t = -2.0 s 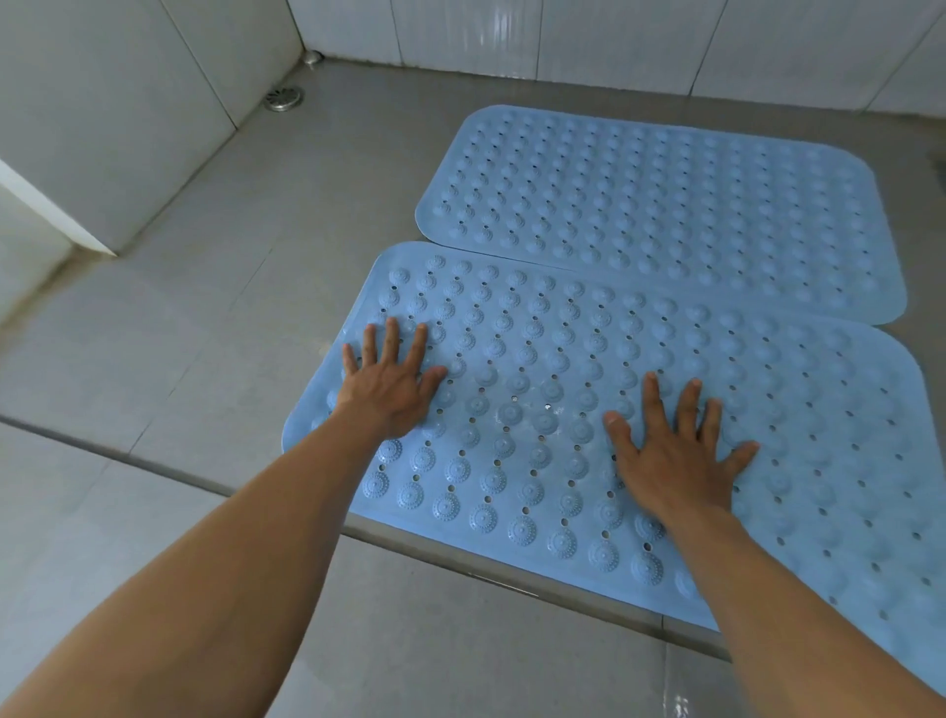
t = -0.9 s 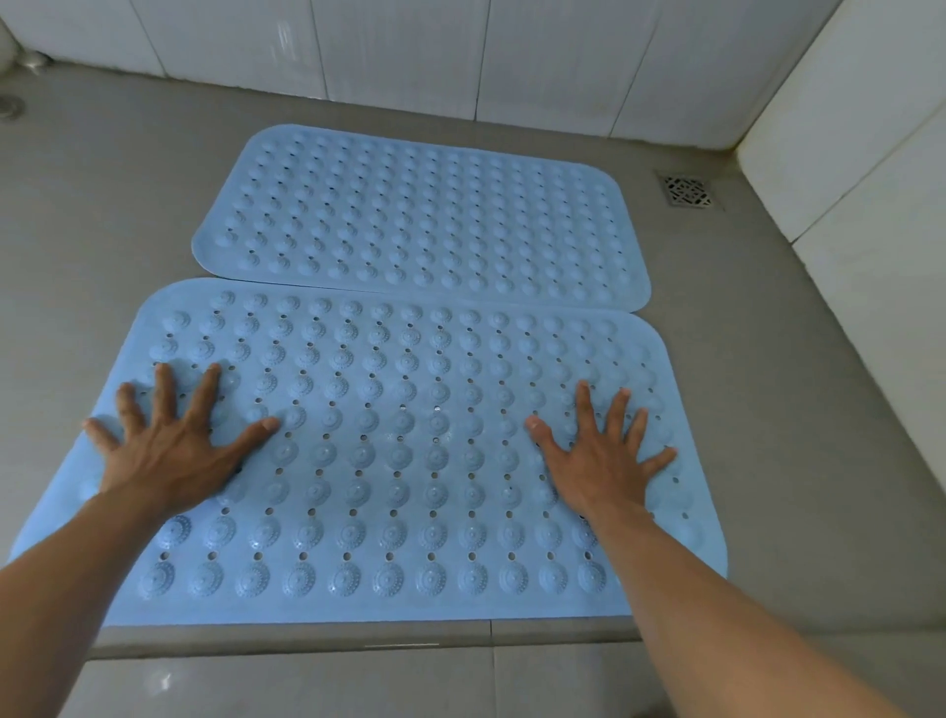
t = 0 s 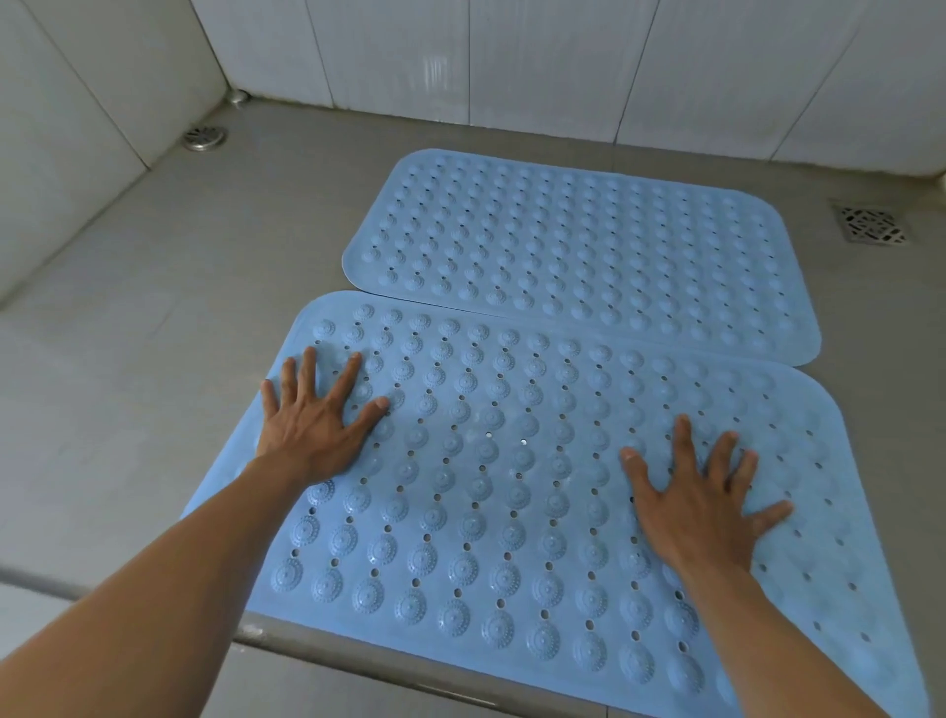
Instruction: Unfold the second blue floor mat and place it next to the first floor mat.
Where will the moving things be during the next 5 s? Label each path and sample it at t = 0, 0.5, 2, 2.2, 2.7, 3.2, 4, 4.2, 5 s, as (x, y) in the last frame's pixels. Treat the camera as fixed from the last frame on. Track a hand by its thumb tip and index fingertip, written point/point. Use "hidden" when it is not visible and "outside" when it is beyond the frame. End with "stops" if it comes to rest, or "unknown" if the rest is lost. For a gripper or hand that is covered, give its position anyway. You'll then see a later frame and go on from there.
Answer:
left hand: (382, 399)/(355, 349) (381, 394)/(356, 350) (400, 353)/(398, 312) (404, 351)/(396, 306) (408, 350)/(396, 300) (505, 365)/(478, 318) (666, 408)/(636, 351) (661, 408)/(634, 351) (645, 394)/(621, 348)
right hand: (631, 450)/(690, 419) (631, 448)/(690, 418) (438, 373)/(457, 335) (436, 367)/(455, 329) (450, 354)/(453, 315) (583, 375)/(599, 331) (684, 413)/(716, 371) (690, 409)/(707, 369) (710, 412)/(713, 373)

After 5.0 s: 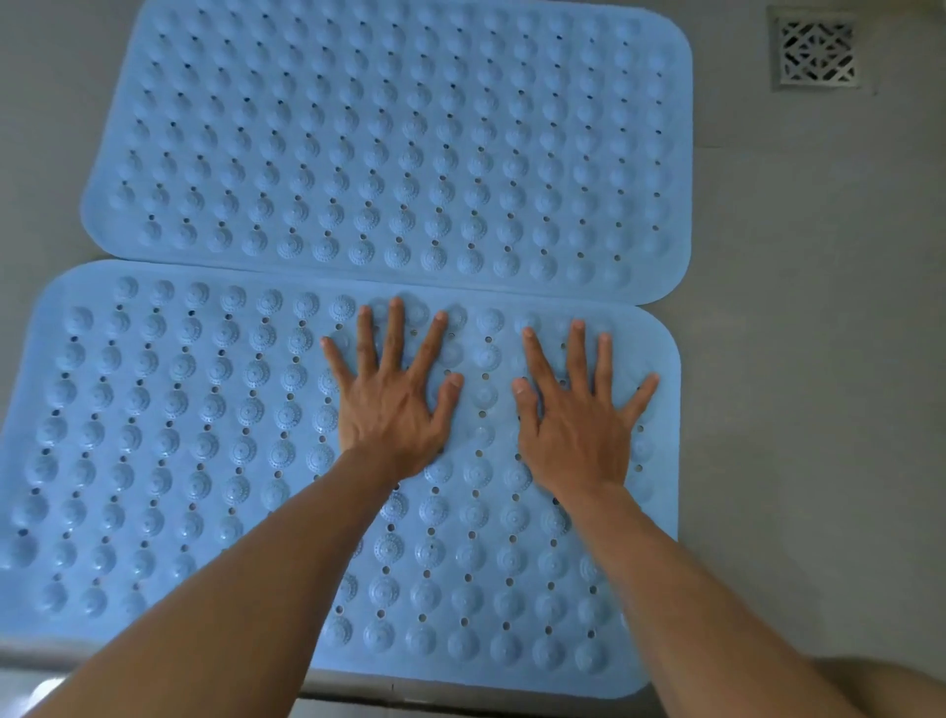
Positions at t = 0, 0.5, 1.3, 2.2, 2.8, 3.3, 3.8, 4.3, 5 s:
left hand: (454, 368)/(433, 309) (454, 368)/(433, 307) (145, 513)/(121, 438) (125, 522)/(108, 452) (128, 521)/(103, 453) (125, 515)/(104, 445) (146, 513)/(145, 452) (142, 506)/(137, 445) (448, 548)/(431, 473)
right hand: (527, 380)/(539, 329) (532, 378)/(542, 327) (209, 528)/(255, 455) (215, 526)/(238, 469) (225, 525)/(244, 468) (217, 526)/(234, 468) (221, 538)/(246, 476) (229, 535)/(241, 474) (505, 551)/(541, 486)

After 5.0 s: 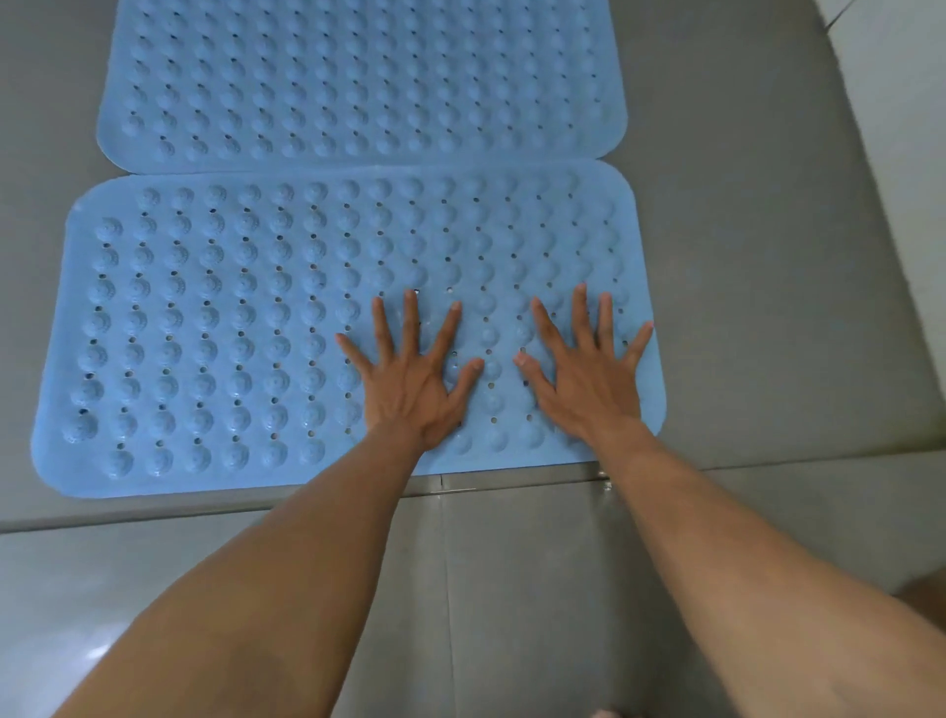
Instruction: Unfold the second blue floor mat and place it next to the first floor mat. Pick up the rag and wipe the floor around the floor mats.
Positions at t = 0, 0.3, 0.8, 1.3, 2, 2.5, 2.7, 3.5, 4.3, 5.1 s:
left hand: (476, 357)/(451, 303) (487, 361)/(452, 301) (488, 355)/(452, 296) (482, 353)/(445, 297) (465, 350)/(446, 300) (469, 331)/(447, 276) (454, 267)/(426, 188) unknown
right hand: (524, 351)/(544, 297) (522, 356)/(556, 298) (529, 352)/(555, 298) (531, 349)/(554, 297) (522, 353)/(523, 305) (529, 340)/(544, 283) (567, 287)/(590, 206) unknown

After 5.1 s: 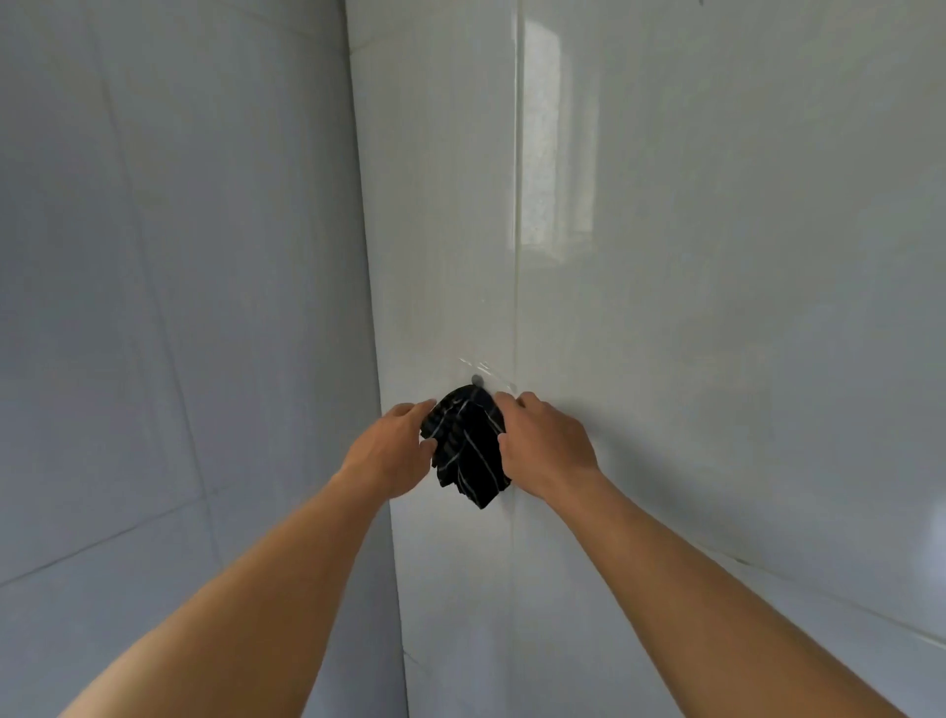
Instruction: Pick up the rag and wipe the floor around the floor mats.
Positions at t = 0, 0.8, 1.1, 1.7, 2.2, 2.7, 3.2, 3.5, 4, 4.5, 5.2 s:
black plaid rag: (469, 441) (509, 434) (457, 455) (206, 697) outside outside outside outside outside outside outside
left hand: (431, 434)/(432, 391) (420, 386)/(424, 388) (358, 416)/(367, 414) outside outside outside outside outside outside outside outside
right hand: (509, 432)/(499, 401) (506, 403)/(507, 409) (474, 423)/(475, 432) (185, 660)/(195, 663) outside outside outside outside outside outside outside

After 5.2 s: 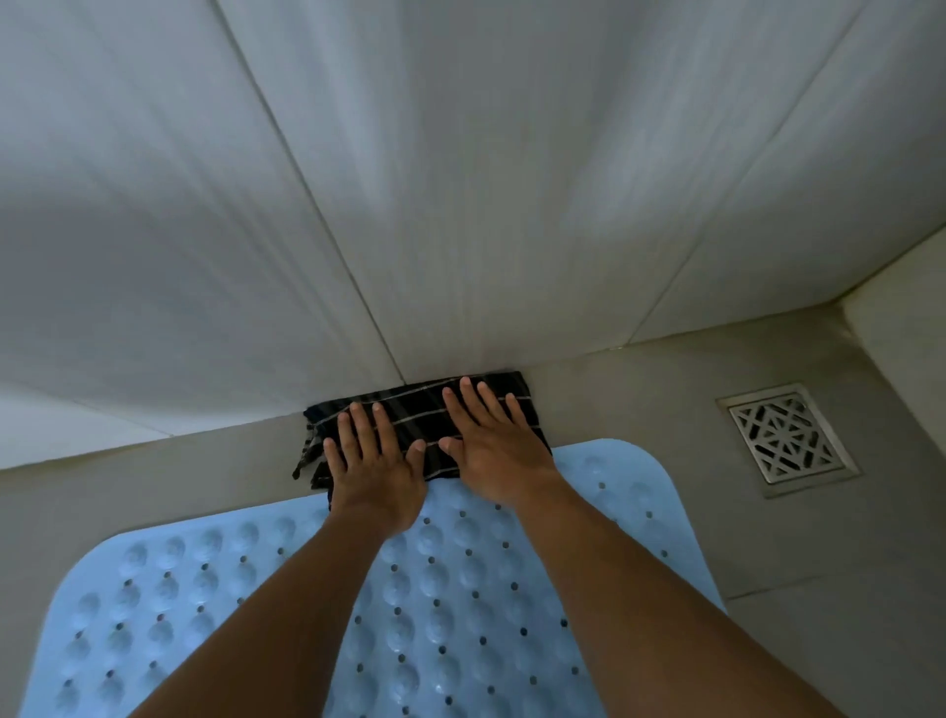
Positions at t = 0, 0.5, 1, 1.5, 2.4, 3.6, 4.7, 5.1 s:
black plaid rag: (420, 431) (423, 428) (445, 421) (561, 402) (702, 434) (763, 502) (831, 559) (816, 550)
left hand: (413, 439)/(372, 403) (413, 439)/(372, 404) (441, 430)/(396, 397) (568, 411)/(520, 374) (687, 439)/(692, 378) (772, 510)/(769, 445) (846, 577)/(783, 492) (818, 558)/(782, 485)
right hand: (447, 432)/(450, 384) (450, 436)/(457, 384) (477, 425)/(480, 376) (597, 410)/(602, 361) (713, 469)/(758, 442) (800, 546)/(843, 509) (870, 579)/(878, 517) (865, 571)/(872, 512)

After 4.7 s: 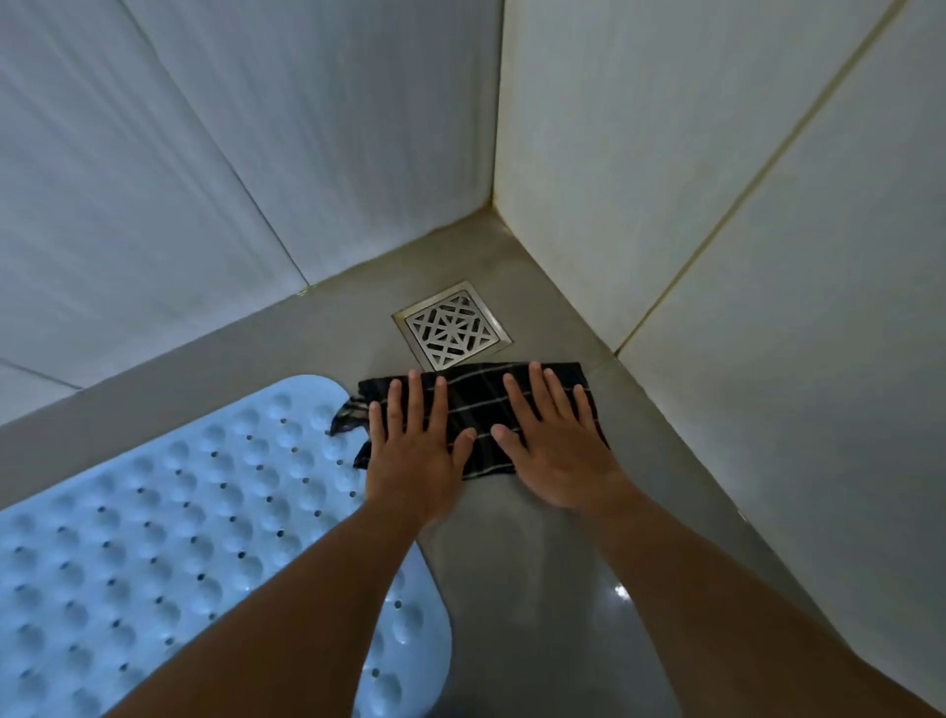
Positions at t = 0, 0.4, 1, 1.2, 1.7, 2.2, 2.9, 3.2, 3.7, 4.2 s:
black plaid rag: (473, 417) (469, 415) (475, 411) (484, 421) (518, 459) (558, 520) (560, 518) (563, 527) (628, 629) outside
left hand: (469, 427)/(436, 374) (465, 420)/(436, 369) (472, 418)/(437, 371) (481, 430)/(439, 388) (519, 471)/(471, 428) (564, 539)/(508, 493) (574, 536)/(523, 478) (573, 553)/(527, 501) (641, 662)/(582, 597) outside
right hand: (500, 422)/(512, 370) (499, 418)/(509, 368) (502, 414)/(498, 365) (512, 423)/(503, 373) (547, 458)/(527, 408) (588, 520)/(563, 468) (590, 512)/(567, 463) (586, 522)/(561, 475) (658, 627)/(629, 568) outside/(721, 690)

